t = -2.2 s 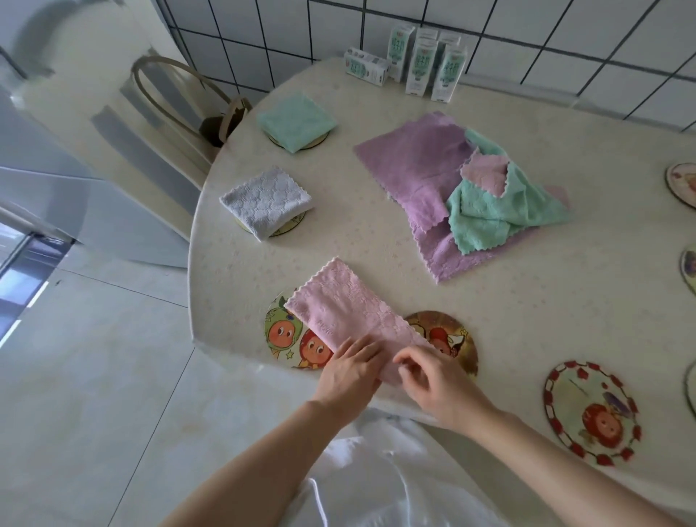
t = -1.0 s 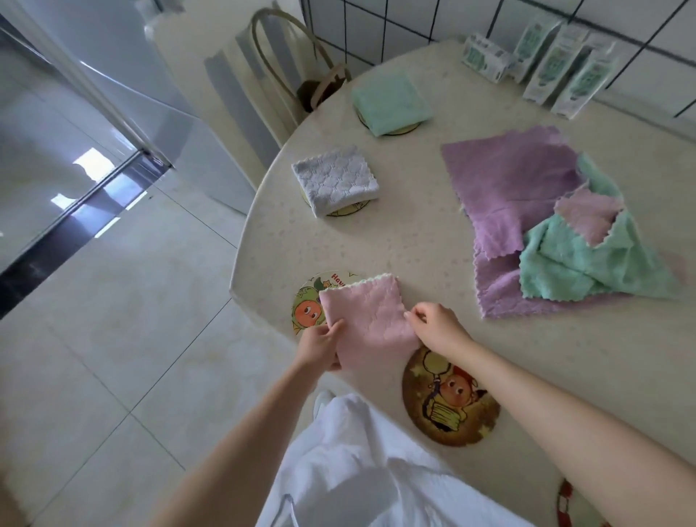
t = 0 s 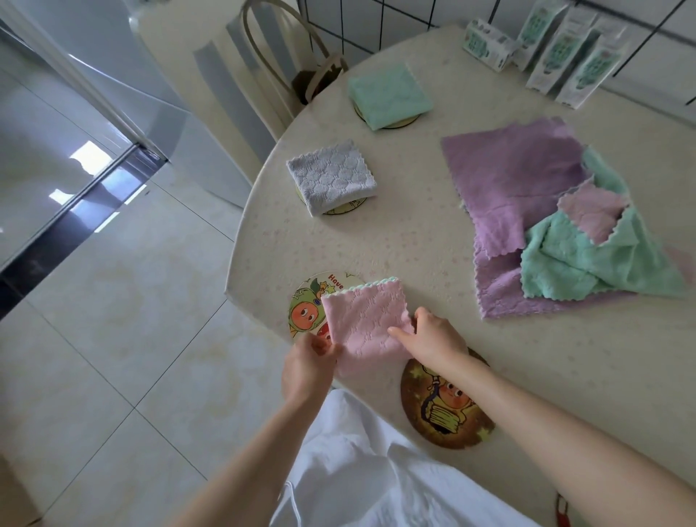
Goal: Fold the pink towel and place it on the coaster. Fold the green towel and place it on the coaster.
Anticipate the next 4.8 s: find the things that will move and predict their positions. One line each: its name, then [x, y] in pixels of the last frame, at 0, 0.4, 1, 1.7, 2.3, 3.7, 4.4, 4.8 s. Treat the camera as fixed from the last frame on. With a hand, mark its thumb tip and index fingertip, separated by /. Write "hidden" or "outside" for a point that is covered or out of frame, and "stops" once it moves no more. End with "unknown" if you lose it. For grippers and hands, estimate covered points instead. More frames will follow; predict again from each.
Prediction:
pink towel with green backing: [368, 323] [368, 319] [336, 297] [335, 312] [349, 323] stops
green towel with pink backing: [587, 246] [587, 246] [587, 246] [587, 246] [587, 246] [578, 271] [534, 317] [496, 366]
left hand: [339, 342]/[329, 349] [357, 347]/[349, 352] [320, 322]/[320, 303] [300, 323]/[293, 314] [469, 253]/[470, 242] [539, 258]/[534, 253] [461, 308]/[463, 307] [418, 389]/[433, 385]
right hand: [391, 326]/[415, 327] [392, 331]/[417, 320] [374, 303]/[372, 309] [385, 320]/[396, 324] [568, 289]/[568, 285] [652, 326]/[668, 312] [653, 413]/[650, 401] [605, 484]/[590, 471]

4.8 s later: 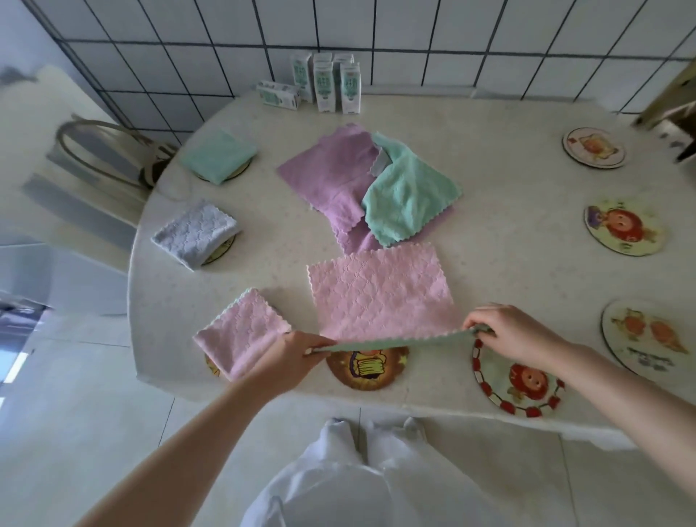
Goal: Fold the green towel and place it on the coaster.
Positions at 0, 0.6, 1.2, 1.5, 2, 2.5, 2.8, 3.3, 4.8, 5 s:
green towel with pink backing: [383, 304] [394, 325] [384, 311] [385, 312] [386, 311] [385, 304] [385, 308] [387, 306] [386, 357] [382, 349]
left hand: [325, 349]/[336, 340] [330, 378]/[335, 378] [316, 301]/[321, 303] [319, 297]/[321, 304] [315, 291]/[309, 301] [378, 350]/[385, 324] [351, 377]/[357, 342] [341, 367]/[339, 351] [401, 406]/[406, 377] [385, 389]/[397, 361]
right hand: [477, 337]/[465, 335] [474, 331]/[477, 332] [447, 274]/[442, 272] [446, 268]/[447, 274] [441, 266]/[450, 276] [447, 326]/[416, 312] [476, 342]/[441, 321] [478, 335]/[452, 327] [457, 338]/[407, 344] [454, 336]/[409, 338]

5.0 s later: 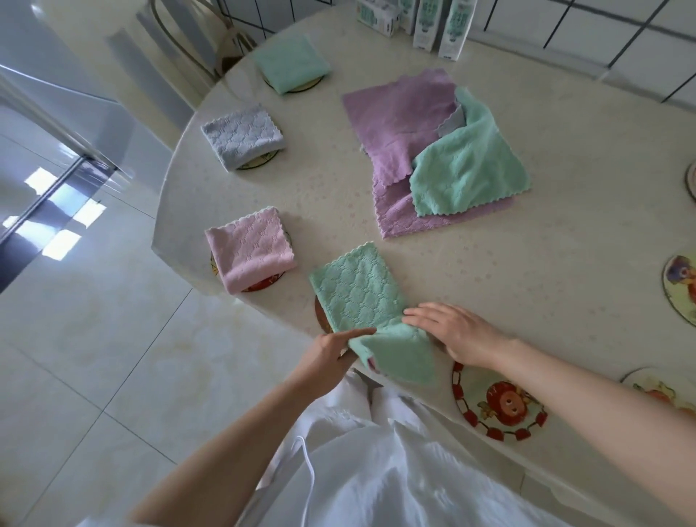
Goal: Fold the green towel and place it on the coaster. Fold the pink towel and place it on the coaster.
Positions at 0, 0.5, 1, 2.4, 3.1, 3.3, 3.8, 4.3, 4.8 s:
green towel with pink backing: [372, 313] [360, 291] [357, 290] [360, 306] stops
pink towel with green backing: [468, 161] [468, 161] [468, 161] [468, 161] [468, 161] [468, 161] [475, 153] [476, 151] [481, 133]
left hand: [357, 349]/[379, 328] [334, 293]/[340, 297] [326, 273]/[315, 277] [312, 293]/[308, 289] [364, 225]/[370, 220] [406, 217]/[416, 205] [441, 211]/[439, 191] [437, 190]/[428, 192] [446, 140]/[444, 144]
right hand: [449, 330]/[402, 313] [395, 284]/[404, 294] [378, 275]/[391, 273] [398, 308]/[406, 311] [452, 242]/[455, 239] [469, 222]/[466, 202] [458, 198]/[461, 199] [444, 213]/[455, 199] [524, 163]/[516, 160]

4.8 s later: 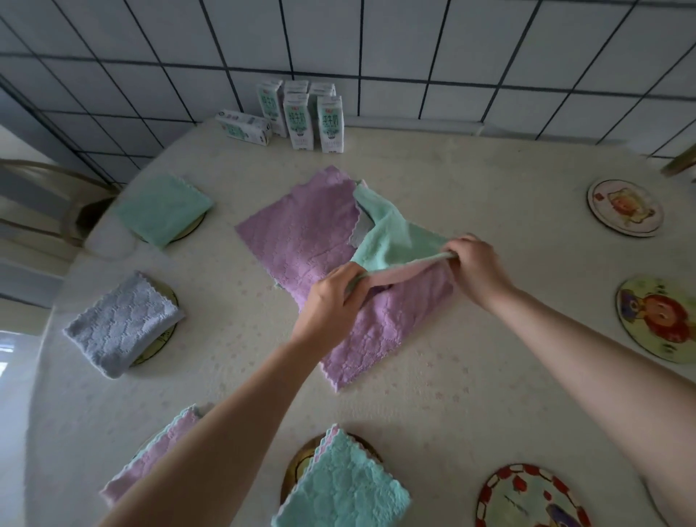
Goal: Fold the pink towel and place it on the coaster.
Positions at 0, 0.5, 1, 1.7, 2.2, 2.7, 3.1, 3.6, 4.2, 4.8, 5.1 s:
pink towel with green backing: [397, 241] [476, 200] [553, 411] [546, 454] [523, 429] [519, 427] [542, 432] [531, 430] [524, 424] [518, 451] [530, 472]
left hand: [365, 281]/[365, 284] [465, 204]/[442, 202] [506, 489]/[510, 479] [463, 476]/[472, 480] [435, 414]/[442, 417] [430, 407]/[435, 412] [470, 451]/[460, 432] outside/[516, 486] [474, 526]/[471, 486] [547, 521]/[542, 474] outside/[547, 495]
right hand: [451, 259]/[442, 256] [599, 171]/[584, 161] [657, 444]/[650, 433] [642, 439]/[632, 423] [597, 385]/[593, 379] [587, 375]/[593, 380] [623, 409]/[619, 380] [633, 494]/[581, 467] [622, 490]/[594, 465] [603, 525]/[585, 505] [596, 476]/[546, 472]

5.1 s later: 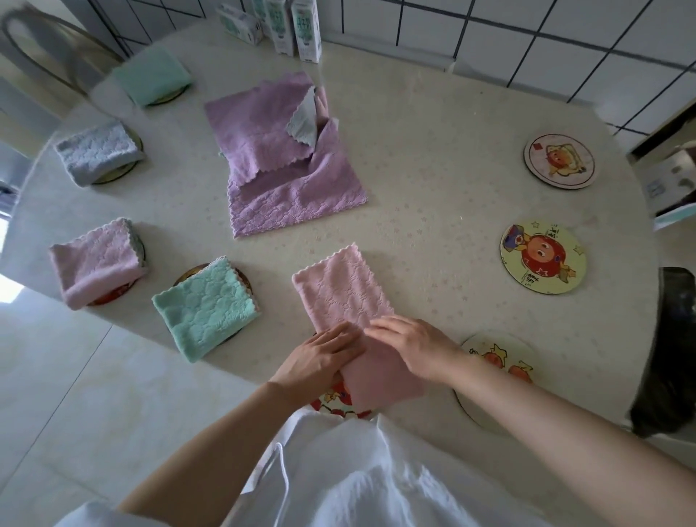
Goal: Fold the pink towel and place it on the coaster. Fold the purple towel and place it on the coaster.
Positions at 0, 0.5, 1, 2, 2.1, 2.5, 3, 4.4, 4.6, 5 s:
pink towel with green backing: [357, 323] [350, 299] [339, 292] [337, 293] [337, 293] [338, 292] [342, 287] [350, 357] stops
left hand: [348, 362]/[364, 343] [333, 323]/[331, 343] [322, 303]/[323, 308] [319, 298]/[297, 299] [322, 302]/[300, 302] [313, 281]/[286, 275] [309, 272]/[298, 272] [282, 296]/[284, 284] [271, 241]/[274, 230] [257, 192]/[261, 172]
right hand: [407, 339]/[366, 323] [397, 319]/[377, 298] [363, 279]/[378, 283] [353, 259]/[382, 273] [352, 254]/[382, 273] [361, 269]/[388, 275] [364, 290]/[381, 292] [394, 300]/[397, 292] [370, 243]/[370, 237] [330, 159]/[319, 154]

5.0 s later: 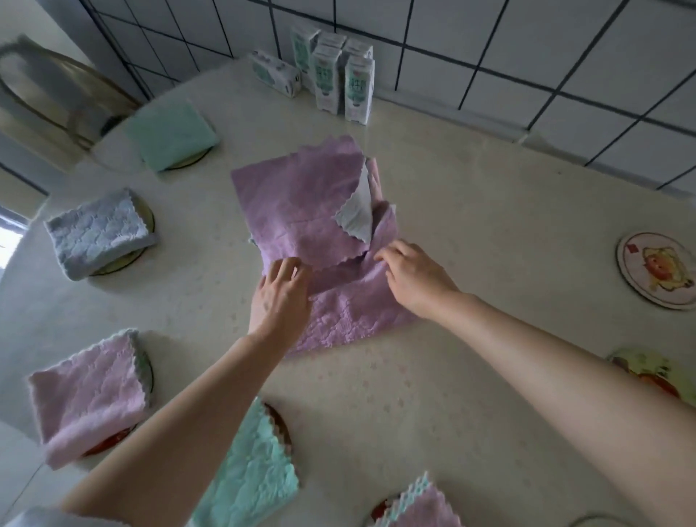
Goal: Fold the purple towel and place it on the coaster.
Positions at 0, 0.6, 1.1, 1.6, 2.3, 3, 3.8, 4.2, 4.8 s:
purple towel with gray backing: [303, 203] [303, 203] [320, 157] [473, 191] [585, 450] [572, 433] [544, 403] [542, 399] [562, 404]
left hand: [299, 302]/[305, 277] [294, 274]/[306, 247] [248, 165]/[261, 162] [384, 208]/[391, 200] outside [479, 439]/[488, 436] [464, 363]/[465, 360] [471, 350]/[465, 352] [549, 472]/[560, 429]
right hand: [395, 270]/[380, 259] [371, 214]/[363, 211] [395, 106]/[382, 109] [619, 178]/[603, 165] outside outside [647, 387]/[655, 399] [641, 377]/[648, 389] [644, 462]/[632, 425]

